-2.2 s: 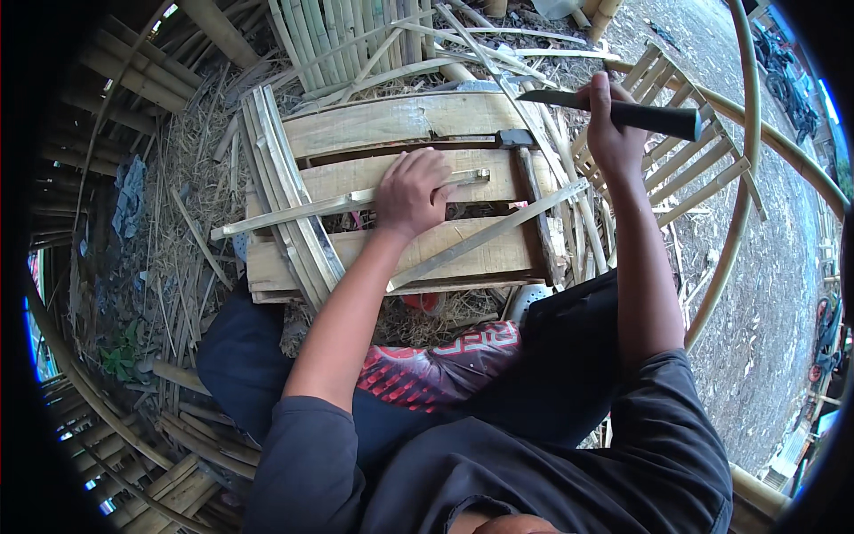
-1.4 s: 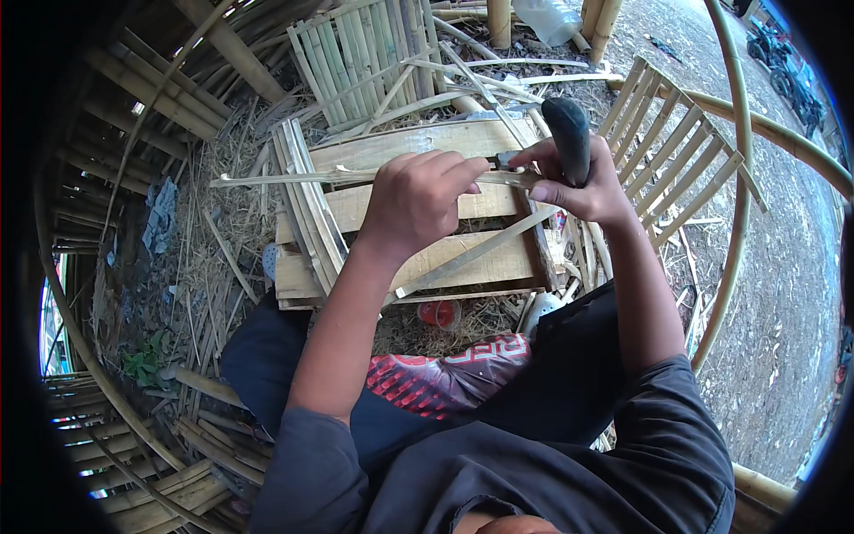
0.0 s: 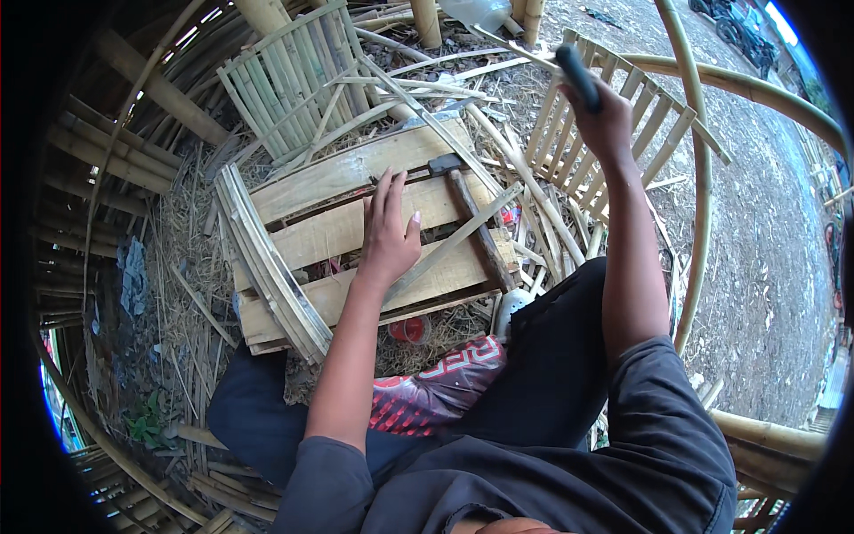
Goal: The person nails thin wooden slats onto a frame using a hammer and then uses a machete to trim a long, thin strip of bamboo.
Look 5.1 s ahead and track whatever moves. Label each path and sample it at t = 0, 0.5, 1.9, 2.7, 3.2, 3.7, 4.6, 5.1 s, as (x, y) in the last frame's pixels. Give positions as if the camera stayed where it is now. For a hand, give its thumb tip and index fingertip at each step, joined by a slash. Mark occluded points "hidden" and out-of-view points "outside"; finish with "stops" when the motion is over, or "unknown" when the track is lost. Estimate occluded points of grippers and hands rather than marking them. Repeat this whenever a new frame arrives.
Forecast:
black-handled machete: (582, 83) (490, 168) (644, 253) (637, 258) (638, 260) (635, 261) (643, 265) (635, 259)
long flat bamboo strip: hidden hidden (603, 344) (585, 340) (591, 346) (611, 354) (609, 346) (607, 343)
left hand: (411, 212)/(401, 170) (423, 223)/(413, 173) (632, 304)/(625, 302) stops
right hand: (554, 91)/(570, 61) (464, 196)/(451, 184) (577, 337)/(586, 337) (573, 336)/(572, 341) (579, 343)/(576, 342) (594, 345)/(602, 353) (614, 342)/(612, 344) (611, 339)/(606, 349)

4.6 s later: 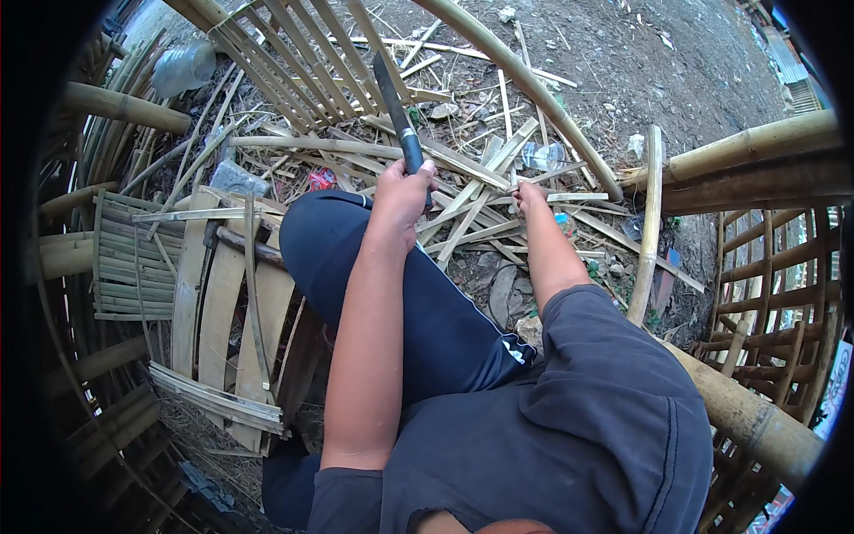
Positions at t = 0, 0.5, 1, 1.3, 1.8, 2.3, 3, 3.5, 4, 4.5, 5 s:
black-handled machete: (402, 124) (388, 128) (391, 127) (397, 115) (381, 95) (152, 244) (205, 407) (247, 377) (228, 377) (221, 381) (214, 359)
long flat bamboo strip: (515, 187) (506, 189) (507, 188) (492, 182) (556, 90) (407, 49) (169, 327) (180, 321) (195, 316) (211, 341) (193, 338)
left hand: (430, 162)/(430, 170) (424, 163)/(425, 170) (421, 164)/(423, 170) (427, 160)/(428, 165) (429, 157)/(421, 153) (249, 288)/(234, 303) (252, 434)/(241, 435) (284, 417)/(271, 413) (268, 416)/(261, 409) (259, 436)/(248, 428) (257, 417)/(248, 410)
right hand: (515, 180)/(516, 183) (505, 183)/(510, 194) (487, 190)/(489, 189) (477, 181)/(476, 185) (543, 90)/(540, 89) (466, 24)/(466, 25) (151, 316)/(139, 307) (175, 354)/(167, 340) (155, 275)/(160, 251) (181, 288)/(197, 281) (233, 412)/(223, 385)

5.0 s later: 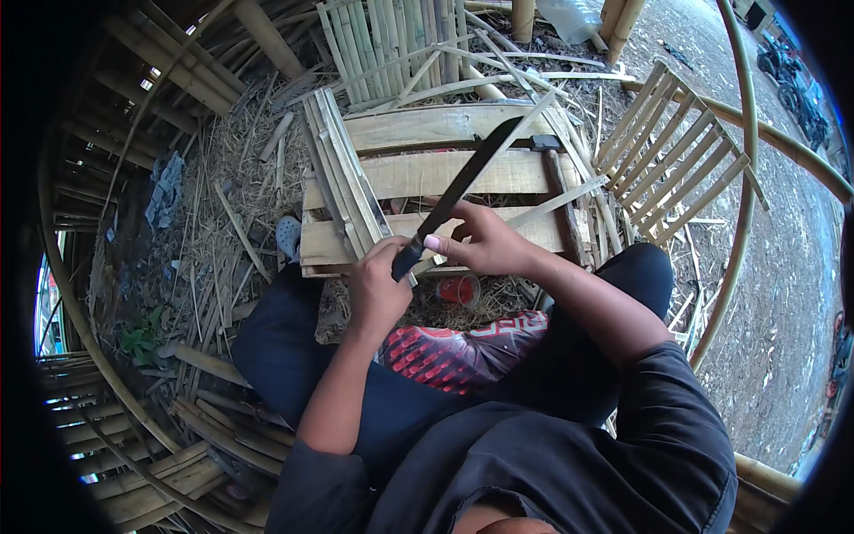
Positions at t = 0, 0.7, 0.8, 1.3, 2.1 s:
black-handled machete: (456, 191) (582, 113) (586, 115) (557, 104) (569, 157)
long flat bamboo strip: (483, 163) (423, 197) (395, 198) (383, 207) (373, 218)
left hand: (404, 261)/(407, 248) (356, 242)/(372, 216) (330, 240)/(350, 219) (377, 209)/(375, 182) (458, 183)/(458, 173)
right hand: (430, 241)/(430, 210) (582, 119)/(557, 129) (587, 120)/(565, 130) (574, 123)/(571, 128) (570, 153)/(564, 144)

